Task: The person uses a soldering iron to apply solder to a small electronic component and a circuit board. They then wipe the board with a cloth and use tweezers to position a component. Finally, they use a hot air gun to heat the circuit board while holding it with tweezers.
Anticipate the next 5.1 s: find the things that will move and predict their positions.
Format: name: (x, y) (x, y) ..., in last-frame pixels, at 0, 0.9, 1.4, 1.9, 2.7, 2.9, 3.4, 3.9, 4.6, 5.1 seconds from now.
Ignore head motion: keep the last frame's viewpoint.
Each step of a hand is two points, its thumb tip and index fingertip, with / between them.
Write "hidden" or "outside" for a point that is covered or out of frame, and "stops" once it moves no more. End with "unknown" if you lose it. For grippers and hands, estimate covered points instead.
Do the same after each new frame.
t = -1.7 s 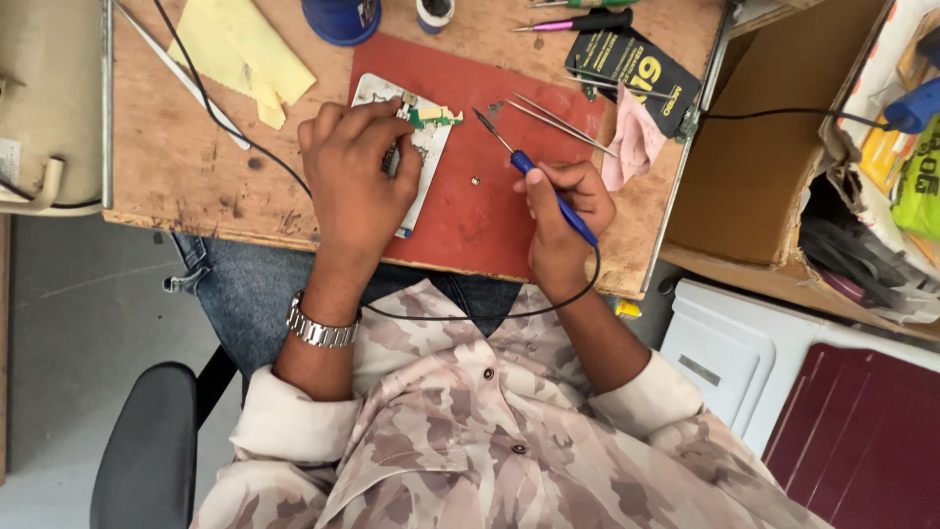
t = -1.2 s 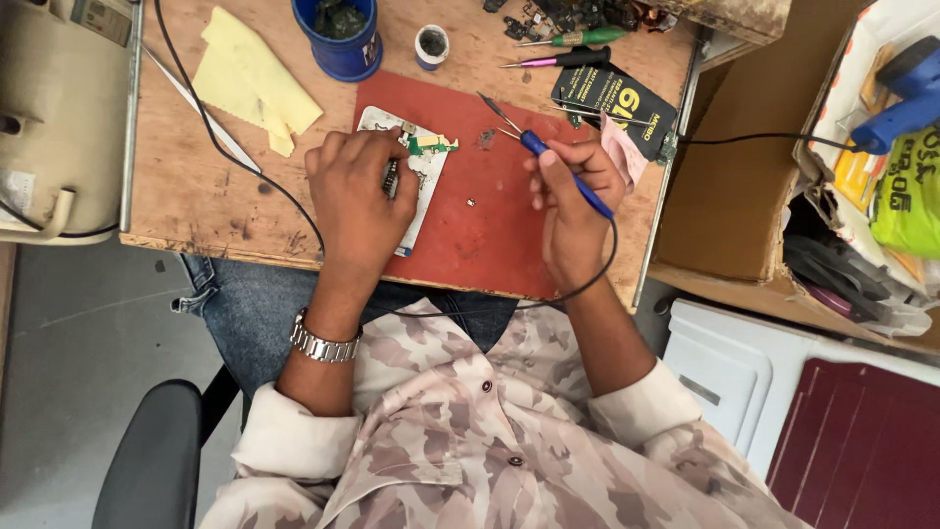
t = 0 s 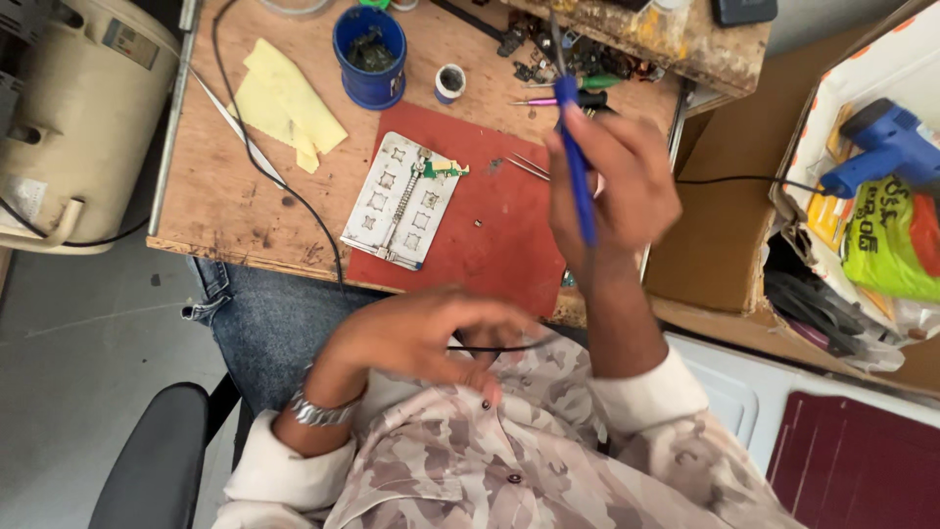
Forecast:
blue soldering iron: (570, 125) outside outside hidden hidden hidden hidden hidden hidden hidden
pink cloth: (623, 178) (623, 178) (623, 178) (644, 181) (457, 168) (493, 175) (469, 163) (456, 162) (468, 140) (443, 148)
left hand: (493, 394)/(527, 330) (260, 214)/(242, 215) (269, 210)/(246, 187) (396, 164)/(400, 141) (413, 156)/(408, 150) (412, 158)/(410, 150) (416, 171)/(413, 165) (414, 177)/(413, 172) (430, 177)/(407, 172) (422, 170)/(403, 170)
right hand: (549, 130)/(575, 117) outside (646, 140)/(654, 122) (625, 171)/(634, 185) (457, 198)/(443, 174) (503, 158)/(499, 138) (477, 187)/(477, 158) (457, 161)/(453, 147) (475, 144)/(471, 126) (437, 182)/(434, 164)

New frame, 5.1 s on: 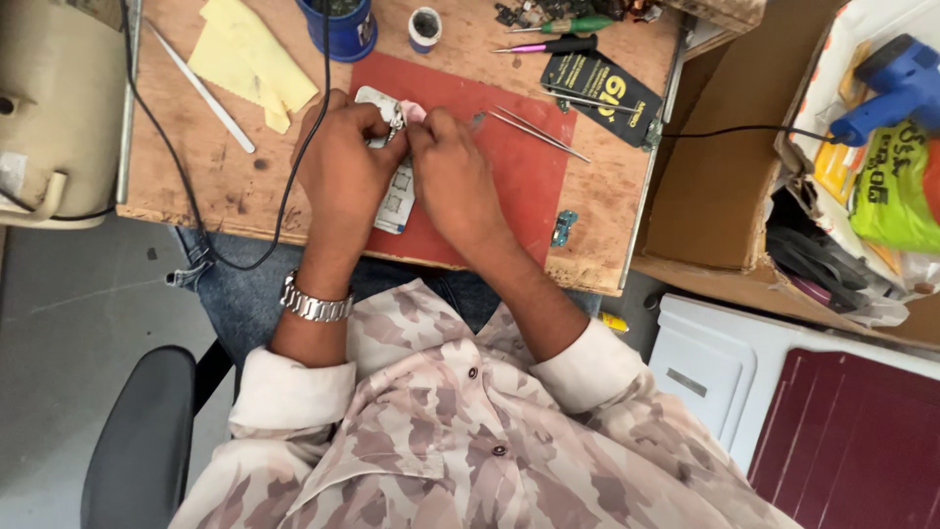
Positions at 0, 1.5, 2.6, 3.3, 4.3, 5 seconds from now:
pink cloth: (414, 113) (416, 114) (483, 93) (409, 112) (437, 90) (639, 67)
left hand: (399, 138)/(379, 139) (392, 127)/(383, 115) (401, 138)/(385, 119) (396, 129)/(381, 118) (401, 148)/(403, 115) (410, 142)/(405, 134)
right hand: (416, 151)/(412, 131) (409, 157)/(408, 131) (496, 103)/(497, 76) (420, 156)/(403, 113) (453, 140)/(435, 110) (634, 95)/(631, 67)

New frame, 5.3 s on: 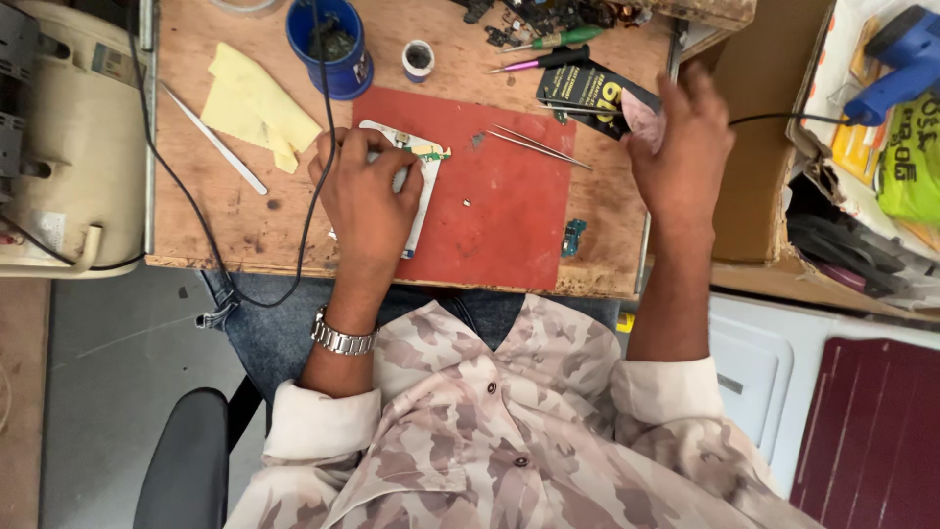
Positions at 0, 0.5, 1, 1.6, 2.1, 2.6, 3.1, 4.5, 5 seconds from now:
pointed metal tweezers: (538, 147) (544, 145) (633, 107) (598, 153) (653, 115) (766, 36) (623, 166) (586, 224) (584, 224)
tiny metal component: (466, 203) (466, 203) (466, 203) (466, 203) (466, 203) (466, 203) (466, 203) (466, 203) (488, 211)
left hand: (416, 167)/(410, 164) (423, 171)/(419, 163) (424, 169)/(418, 160) (420, 170)/(414, 155) (419, 172)/(413, 157) (419, 173)/(413, 160) (419, 172)/(415, 148) (467, 219)/(462, 207) (483, 219)/(478, 211)
right hand: (638, 139)/(661, 81) (553, 156)/(558, 147) (616, 147)/(611, 116) (559, 166)/(563, 163) unknown

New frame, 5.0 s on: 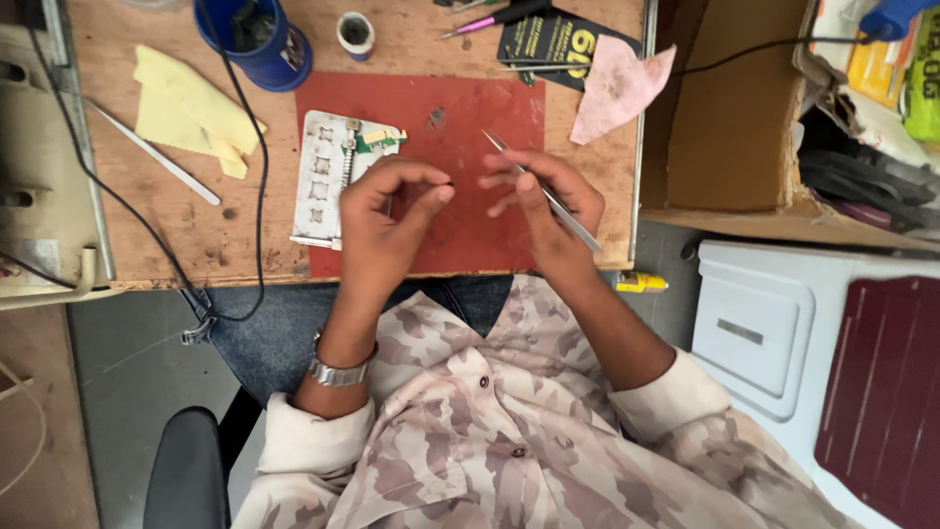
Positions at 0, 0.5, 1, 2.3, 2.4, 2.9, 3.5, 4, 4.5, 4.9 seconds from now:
pointed metal tweezers: (543, 191) (523, 239) (510, 243) (514, 303) (514, 304) (503, 284) (497, 291) (469, 271) (470, 226) (473, 222)
tiny metal component: (449, 185) (464, 254) (465, 259) (424, 248) (423, 247) (414, 210) (418, 215) (431, 232) (424, 163) (428, 156)
left hand: (446, 195)/(439, 187) (467, 263)/(453, 247) (461, 270)/(466, 248) (424, 249)/(440, 238) (419, 249)/(438, 237) (398, 217)/(430, 210) (408, 219)/(431, 210) (416, 242)/(444, 213) (352, 158)/(359, 162) (349, 153)/(341, 137)
right hand: (517, 181)/(506, 161) (469, 255)/(469, 238) (475, 280)/(477, 263) (477, 287)/(491, 276) (477, 286)/(490, 274) (469, 265)/(480, 246) (460, 260)/(467, 253) (463, 288)/(472, 271) (453, 204)/(448, 196) (455, 194)/(456, 194)

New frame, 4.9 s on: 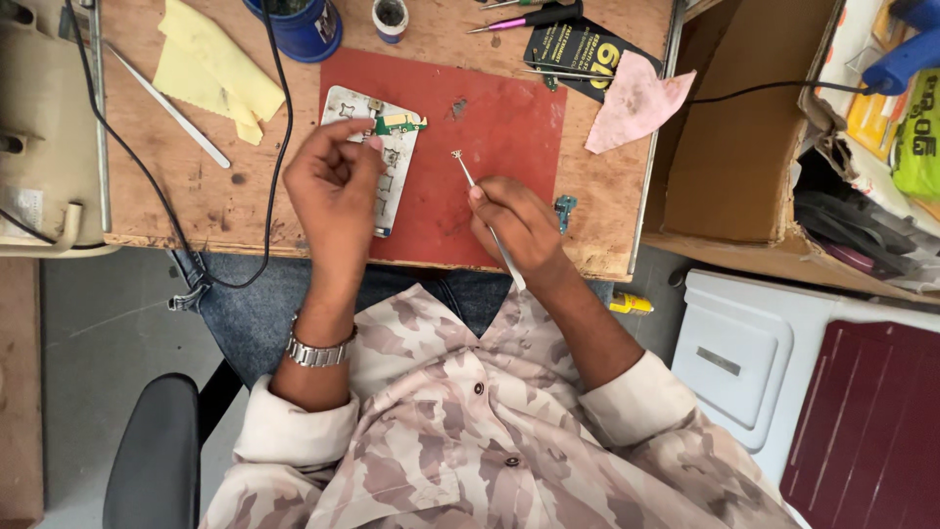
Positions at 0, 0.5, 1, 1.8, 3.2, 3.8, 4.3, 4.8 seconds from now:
pointed metal tweezers: (491, 223) (499, 212) (492, 201) (516, 203) (528, 171) (540, 155) (533, 172) (519, 172)
tiny metal component: (455, 153) (466, 142) (461, 125) hidden (483, 95) (492, 101) (498, 106) (483, 103)
left hand: (376, 139)/(370, 123) (374, 134)/(368, 110) outside unknown
right hand: (475, 193)/(478, 194) (482, 185)/(484, 185) (476, 176)/(482, 177) (495, 172)/(496, 164) (503, 138)/(504, 137) (514, 124)/(517, 125) (514, 145)/(517, 146) (500, 148)/(501, 148)

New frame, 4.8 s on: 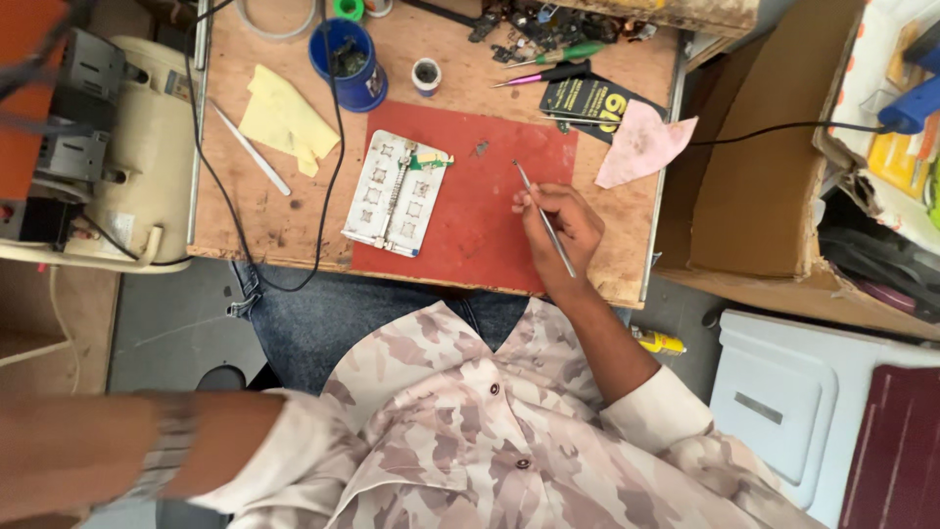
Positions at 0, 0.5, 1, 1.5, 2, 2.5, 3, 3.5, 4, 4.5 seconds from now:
pointed metal tweezers: (546, 220) (537, 224) (488, 239) (445, 234) (457, 246) (477, 210) (484, 192) (476, 250) (453, 241) (454, 241)
tiny metal component: (517, 163) (507, 165) (456, 180) (419, 175) hidden hidden hidden (448, 193) (438, 179) (438, 180)
black hot air gun: (155, 126) (222, 117) (221, 127) (217, 127) (256, 136) (273, 104) (280, 126) (269, 156) (258, 133) (252, 134)
left hand: outside (310, 104)/(261, 76) (284, 104)/(277, 124) (274, 98)/(268, 120) (311, 130)/(303, 132) (333, 108)/(326, 132) (332, 113)/(332, 138) (308, 145)/(313, 143) (309, 127)/(318, 133) (308, 134)/(317, 137)
right hand: (530, 200)/(531, 200) (519, 201)/(522, 206) (470, 215)/(477, 216) (428, 211)/(431, 208) (444, 232)/(446, 222) (464, 194)/(470, 197) (475, 182)/(477, 191) (460, 236)/(462, 230) (443, 213)/(449, 221) (443, 214)/(451, 223)

